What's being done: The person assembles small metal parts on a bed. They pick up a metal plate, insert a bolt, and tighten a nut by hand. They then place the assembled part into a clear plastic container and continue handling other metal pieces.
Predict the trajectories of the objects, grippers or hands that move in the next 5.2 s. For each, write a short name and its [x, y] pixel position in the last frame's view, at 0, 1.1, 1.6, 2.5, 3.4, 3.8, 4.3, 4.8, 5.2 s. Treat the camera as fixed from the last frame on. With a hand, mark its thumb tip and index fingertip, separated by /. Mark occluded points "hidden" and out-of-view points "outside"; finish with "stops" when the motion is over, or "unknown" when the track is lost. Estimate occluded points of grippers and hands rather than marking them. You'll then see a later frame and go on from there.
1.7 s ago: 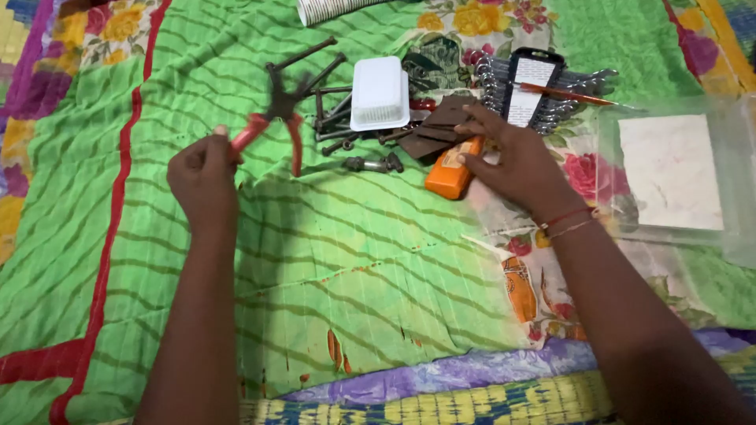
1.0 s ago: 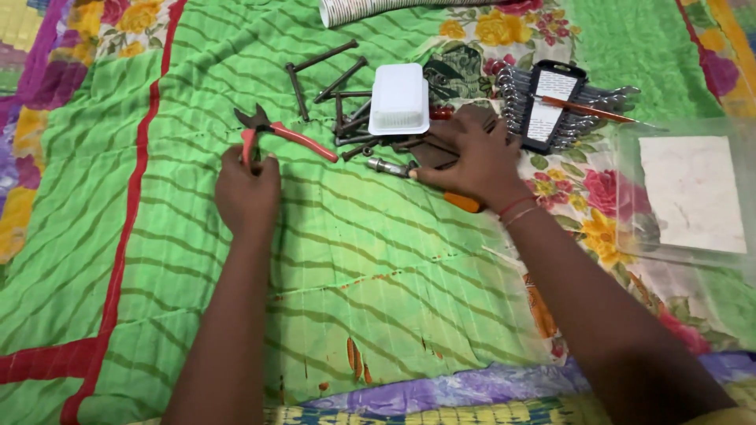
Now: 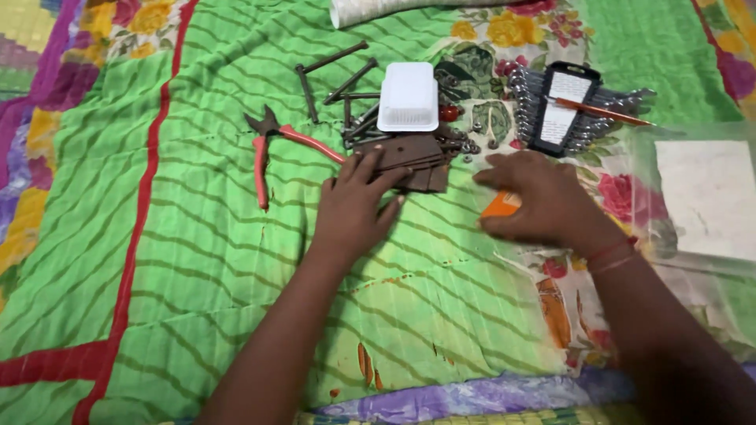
orange plastic case: [526, 203] [528, 182] stops
small white plastic tub: [409, 97] [408, 93] [400, 99] [506, 47] stops
stack of rusty metal plates: [408, 153] [398, 151] [400, 153] [403, 150] [399, 161] [396, 164] [452, 114] [488, 110] [491, 108]
left hand: [399, 203]/[402, 172] [392, 200]/[398, 169] [392, 200]/[400, 171] [391, 200]/[400, 171] [385, 191]/[357, 133] [384, 193]/[352, 131] [391, 194]/[364, 143] [391, 193]/[376, 157] [392, 193]/[379, 158]
right hand: [486, 230]/[481, 181] [401, 131]/[405, 84] [401, 137]/[382, 100] [528, 52]/[559, 30] [404, 182]/[401, 139] [397, 193]/[401, 150] [451, 140]/[461, 101] [478, 118]/[514, 103] [486, 108]/[511, 84]

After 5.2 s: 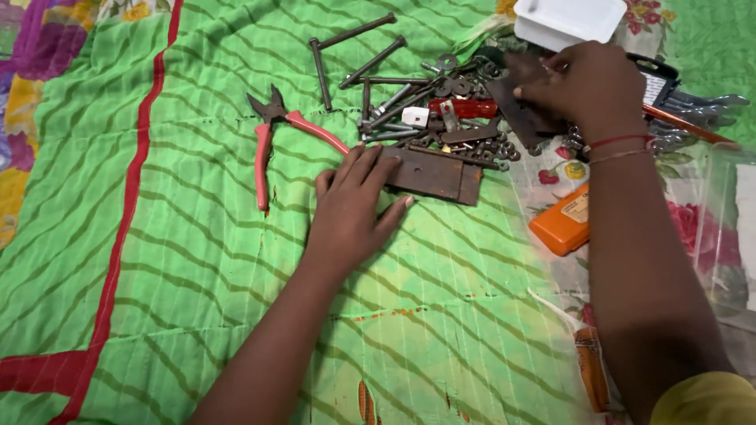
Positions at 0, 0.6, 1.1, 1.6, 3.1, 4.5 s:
small white plastic tub: [568, 19] [568, 19] [568, 19] [568, 19] [568, 19] [582, 10]
silver hex bolt: hidden hidden [383, 123] [430, 239] [455, 257] [552, 21]
left hand: [407, 201]/[393, 158] [403, 199]/[387, 155] [398, 193]/[381, 148] [416, 239]/[429, 195] [449, 236]/[477, 227] [439, 232]/[444, 196]
right hand: [523, 96]/[555, 68] [401, 100]/[385, 86] [398, 110]/[396, 107] [460, 250]/[438, 215] [465, 266]/[450, 237] [579, 19]/[563, 13]

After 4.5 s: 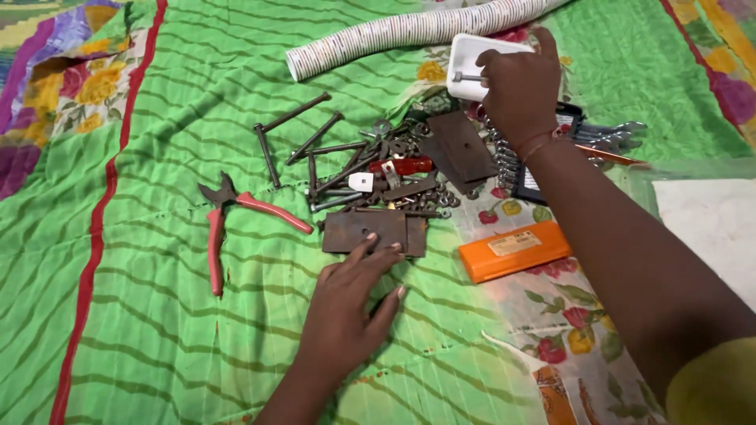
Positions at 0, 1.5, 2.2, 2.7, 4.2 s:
small white plastic tub: [491, 68] [477, 67] [474, 70] [469, 72] [469, 87]
rusty metal plate with hole: [365, 231] [365, 231] [365, 231] [365, 231] [376, 289]
rusty metal plate with hole: [415, 236] [415, 236] [415, 236] [415, 236] [360, 330]
silver hex bolt: [471, 78] [454, 69] [442, 67] [438, 78] [438, 78]
left hand: [398, 293]/[396, 256] [396, 287]/[395, 252] [396, 288]/[395, 253] [397, 287]/[396, 252] [357, 248]/[347, 225]
right hand: [494, 73]/[480, 70] [467, 74]/[472, 71] [444, 84]/[455, 78] [441, 92]/[450, 85] [386, 344]/[379, 293]

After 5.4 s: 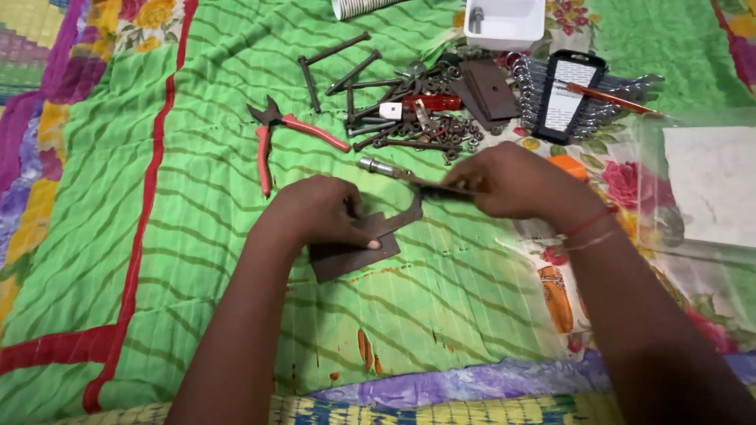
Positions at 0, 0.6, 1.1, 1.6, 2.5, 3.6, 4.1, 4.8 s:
rusty metal plate with hole: [446, 188] [423, 220] stops
rusty metal plate with hole: [353, 249] [294, 242] stops
shiny metal sleeve: [379, 168] [379, 168] [379, 142] [369, 198] [384, 183] [371, 164] [386, 169] [464, 233]
long dark bolt: [418, 145] [418, 145] [418, 145] [418, 145] [527, 179] [434, 196] [425, 186] [468, 220]
flat hooked metal strip: [399, 217] [371, 223] stops
left hand: [371, 252]/[352, 216] [310, 178]/[288, 175] [354, 160]/[331, 147] [339, 156]/[358, 166] [405, 192]/[389, 177] [362, 145]/[376, 141] [370, 147]/[384, 149] [461, 240]/[467, 211]
right hand: [480, 202]/[446, 184] [427, 180]/[423, 165] [397, 144]/[399, 147] [455, 120]/[460, 114] [542, 110]/[514, 130] [447, 220]/[426, 195] [442, 214]/[422, 182] [479, 160]/[463, 166]

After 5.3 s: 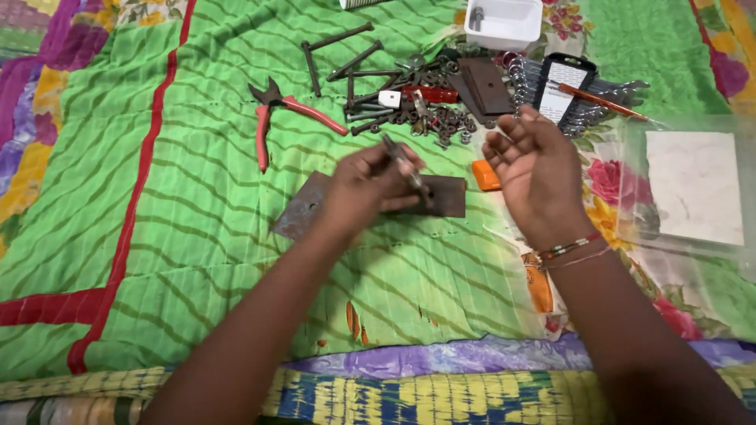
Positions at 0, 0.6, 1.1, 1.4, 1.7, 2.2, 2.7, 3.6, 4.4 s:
shiny metal sleeve: [403, 165] [421, 174] [393, 166] [350, 134] [355, 142] [351, 135] [378, 158] [387, 165] [381, 176]
long dark bolt: [412, 178] [424, 170] [414, 157] [340, 110] [356, 118] [345, 102] [400, 145] [416, 158] [421, 168]
small metal nut: [415, 160] [415, 160] [415, 160] [415, 160] [415, 160] [410, 159] [434, 134] [439, 158] [443, 162]
left hand: [408, 163]/[413, 157] [429, 190]/[429, 172] [401, 174]/[395, 154] [359, 139]/[361, 134] [363, 146]/[365, 135] [358, 141]/[362, 133] [388, 168]/[385, 150] [397, 175]/[393, 158] [411, 180]/[413, 166]
right hand: [531, 121]/[523, 109] [538, 118]/[531, 108] [516, 126]/[510, 116] [492, 137]/[485, 117] [471, 142]/[466, 116] [410, 163]/[410, 154] [433, 141]/[440, 133] [439, 167]/[436, 145] [453, 143]/[460, 185]

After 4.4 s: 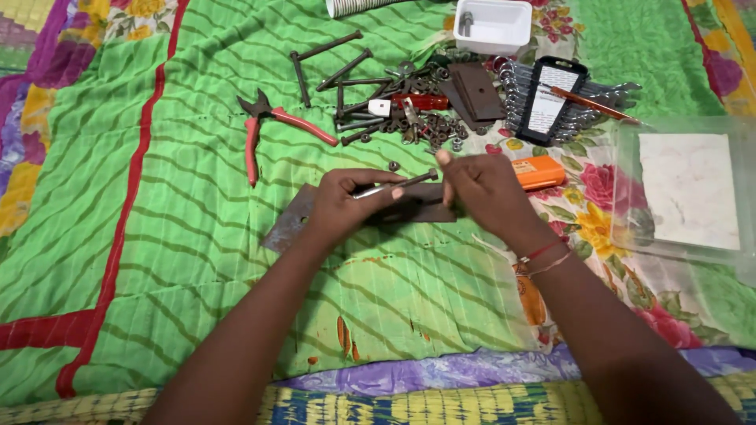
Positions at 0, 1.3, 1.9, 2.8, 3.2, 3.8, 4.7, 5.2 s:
shiny metal sleeve: [367, 192] [370, 194] [368, 195] [367, 193] [369, 195] [380, 197] [384, 209] [383, 211]
long dark bolt: [408, 183] [408, 185] [408, 187] [407, 186] [406, 188] [414, 194] [418, 213] [414, 215]
small metal nut: [432, 175] [431, 178] [432, 180] [423, 181] [420, 185] [424, 194] [406, 212] [406, 212]
left hand: [398, 196]/[400, 181] [396, 195]/[400, 189] [396, 198]/[399, 190] [393, 196]/[397, 189] [394, 196]/[391, 179] [378, 183]/[379, 168] [379, 191]/[383, 180] [388, 196]/[385, 183]
right hand: [438, 159]/[448, 199] [430, 182]/[432, 180] [444, 162]/[450, 200] [440, 165]/[439, 195] [424, 197]/[433, 186] [419, 211]/[445, 202] [416, 230]/[459, 225] [413, 200]/[447, 230]

